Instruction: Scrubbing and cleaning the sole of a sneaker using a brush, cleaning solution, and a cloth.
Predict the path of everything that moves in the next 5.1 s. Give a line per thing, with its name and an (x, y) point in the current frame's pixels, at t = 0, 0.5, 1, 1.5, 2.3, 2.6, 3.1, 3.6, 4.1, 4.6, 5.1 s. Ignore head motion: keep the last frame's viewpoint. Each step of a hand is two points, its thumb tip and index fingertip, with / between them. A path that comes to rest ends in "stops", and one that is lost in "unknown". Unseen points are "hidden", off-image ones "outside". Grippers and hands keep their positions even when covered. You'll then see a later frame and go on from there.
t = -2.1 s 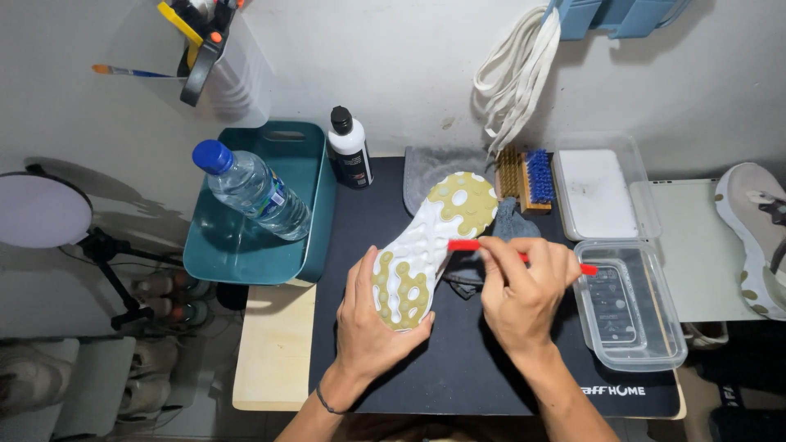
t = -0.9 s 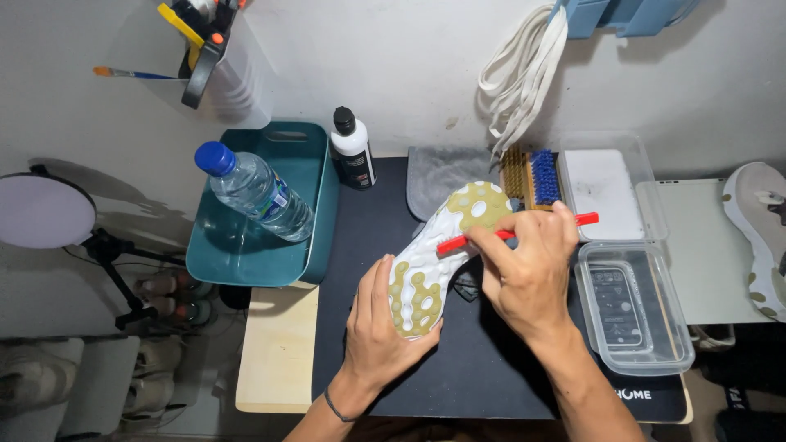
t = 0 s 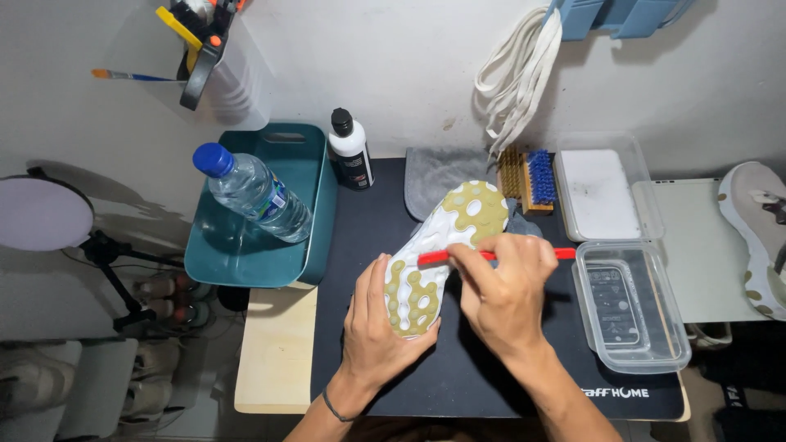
red toothbrush: (496, 255) (527, 266) (532, 267) (534, 263) (504, 272) (490, 279) (485, 282) (484, 276) (469, 267) (474, 277) (475, 294)
right hand: (456, 255)/(453, 249) (490, 259)/(485, 256) (490, 255)/(490, 251) (496, 251)/(494, 246) (467, 263)/(464, 259) (455, 273)/(451, 267) (448, 279)/(446, 271) (450, 276)/(445, 269) (433, 267)/(429, 262) (439, 270)/(439, 261) (443, 284)/(441, 274)

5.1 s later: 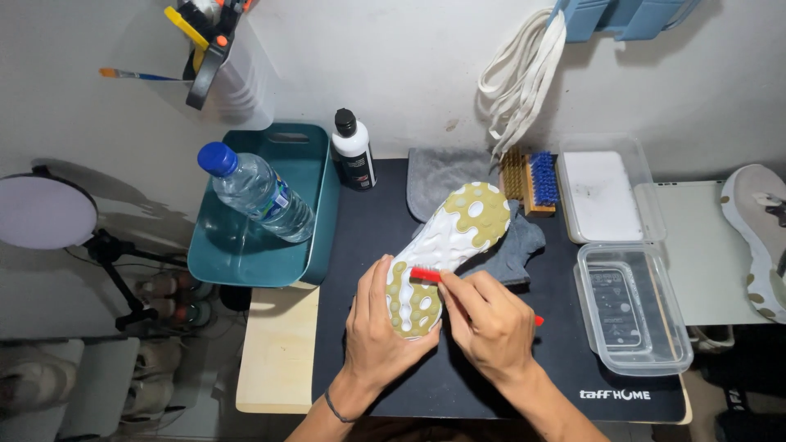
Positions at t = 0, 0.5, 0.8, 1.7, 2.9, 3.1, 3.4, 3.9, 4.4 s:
red toothbrush: (476, 295) (486, 302) (490, 301) (509, 287) (534, 261) (525, 256) (527, 257) (495, 268) (483, 266)
right hand: (445, 284)/(443, 274) (460, 287)/(460, 275) (458, 289)/(460, 281) (479, 269)/(478, 260) (491, 255)/(492, 248) (492, 254)/(480, 245) (489, 255)/(478, 248) (455, 270)/(450, 264) (440, 262)/(443, 252)

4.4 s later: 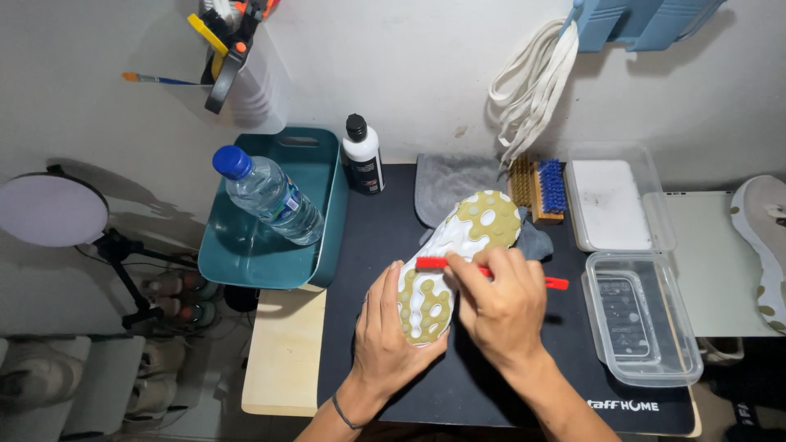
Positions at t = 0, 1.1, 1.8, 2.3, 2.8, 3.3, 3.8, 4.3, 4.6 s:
red toothbrush: (491, 273) (484, 300) (485, 287) (491, 293) (528, 288) (513, 297) (547, 276) (532, 279) (521, 284)
left hand: (442, 316)/(395, 267) (446, 315)/(392, 265) (440, 312)/(386, 266) (448, 313)/(389, 265) (443, 327)/(381, 260) (442, 321)/(393, 265) (446, 320)/(401, 271) stops
right hand: (449, 268)/(451, 257) (448, 288)/(448, 275) (440, 287)/(441, 274) (448, 289)/(447, 277) (489, 272)/(492, 263) (471, 284)/(476, 274) (493, 270)/(496, 263) (489, 266)/(491, 261) (470, 275)/(476, 270)

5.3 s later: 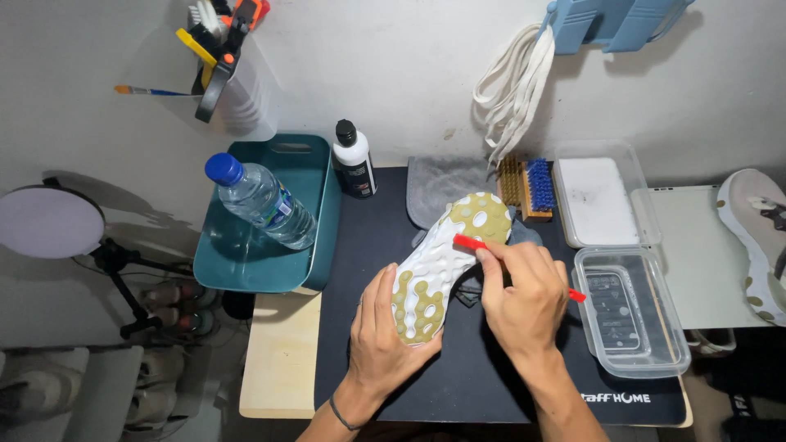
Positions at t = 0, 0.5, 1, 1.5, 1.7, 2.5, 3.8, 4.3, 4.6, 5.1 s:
white sneaker with olive tread: (445, 262) (443, 260) (439, 256) (436, 256) (437, 257) (438, 255) (416, 249) (422, 251) (428, 254) (429, 253)
red toothbrush: (519, 268) (487, 280) (489, 304) (485, 304) (514, 290) (523, 293) (604, 232) stops
blue-gray cloth with yellow trim: (523, 237) (523, 237) (523, 237) (523, 237) (523, 237) (523, 237) (519, 256) (497, 242) (458, 236) (435, 261)
left hand: (438, 317)/(390, 270) (435, 315)/(388, 268) (435, 316)/(385, 266) (433, 319)/(382, 263) (434, 320)/(383, 264) (435, 321)/(384, 262) (426, 315)/(362, 263) (428, 318)/(368, 263) (431, 315)/(377, 263) (425, 311)/(377, 263)
right hand: (483, 251)/(485, 248) (446, 267)/(451, 261) (453, 290)/(457, 281) (451, 287)/(453, 279) (480, 268)/(485, 260) (489, 270)/(494, 261) (498, 255)/(512, 231) (499, 264)/(518, 242) (462, 257)/(454, 239) (437, 282)/(429, 262)

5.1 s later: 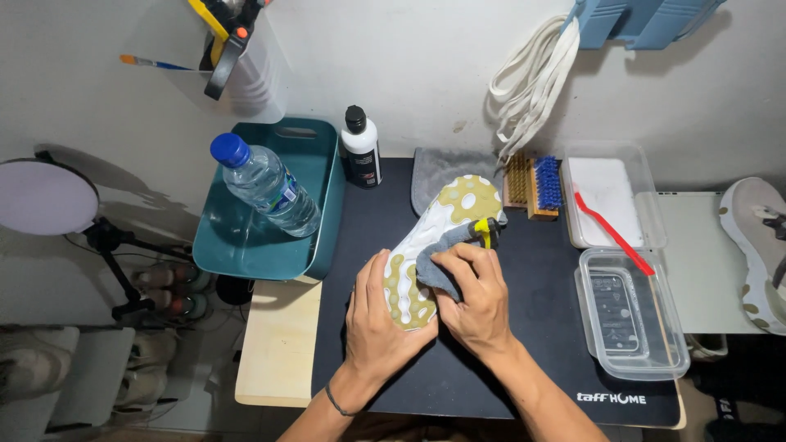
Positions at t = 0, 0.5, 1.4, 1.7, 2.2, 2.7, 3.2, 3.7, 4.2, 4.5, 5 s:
blue-gray cloth with yellow trim: (451, 255) (468, 242) (471, 215) (453, 237) (458, 227) (447, 245) (457, 233) (467, 262) (456, 235) (455, 237) (459, 246)
right hand: (443, 276)/(436, 256) (468, 256)/(460, 234) (455, 233)/(456, 221) (434, 256)/(423, 239) (432, 239)/(437, 228) (431, 265)/(418, 261) (436, 253)/(433, 239) (465, 295)/(443, 274) (433, 245)/(445, 222) (432, 258)/(435, 236) (441, 250)/(447, 241)

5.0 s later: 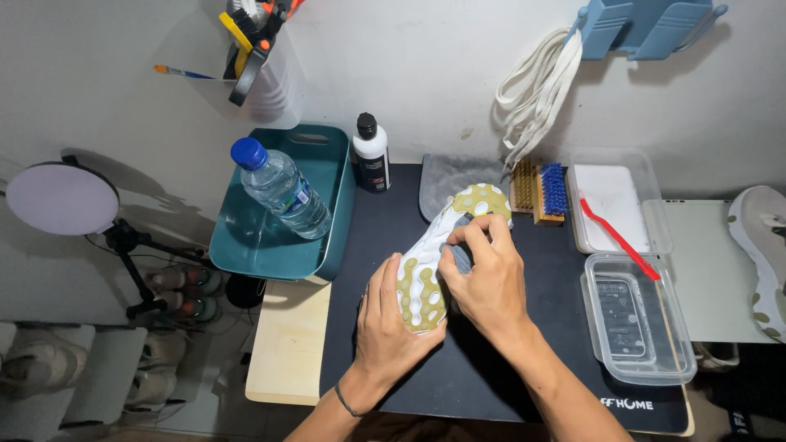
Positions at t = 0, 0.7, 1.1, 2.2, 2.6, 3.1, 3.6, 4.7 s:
blue-gray cloth with yellow trim: (465, 246) (474, 238) (472, 244) (458, 269) (476, 227) (455, 267) (477, 224) (481, 225)
right hand: (448, 250)/(454, 242) (458, 246)/(470, 237) (459, 263)/(458, 255) (446, 290)/(445, 278) (461, 227)/(459, 219) (450, 283)/(446, 270) (472, 227)/(472, 221) (463, 237)/(461, 227)

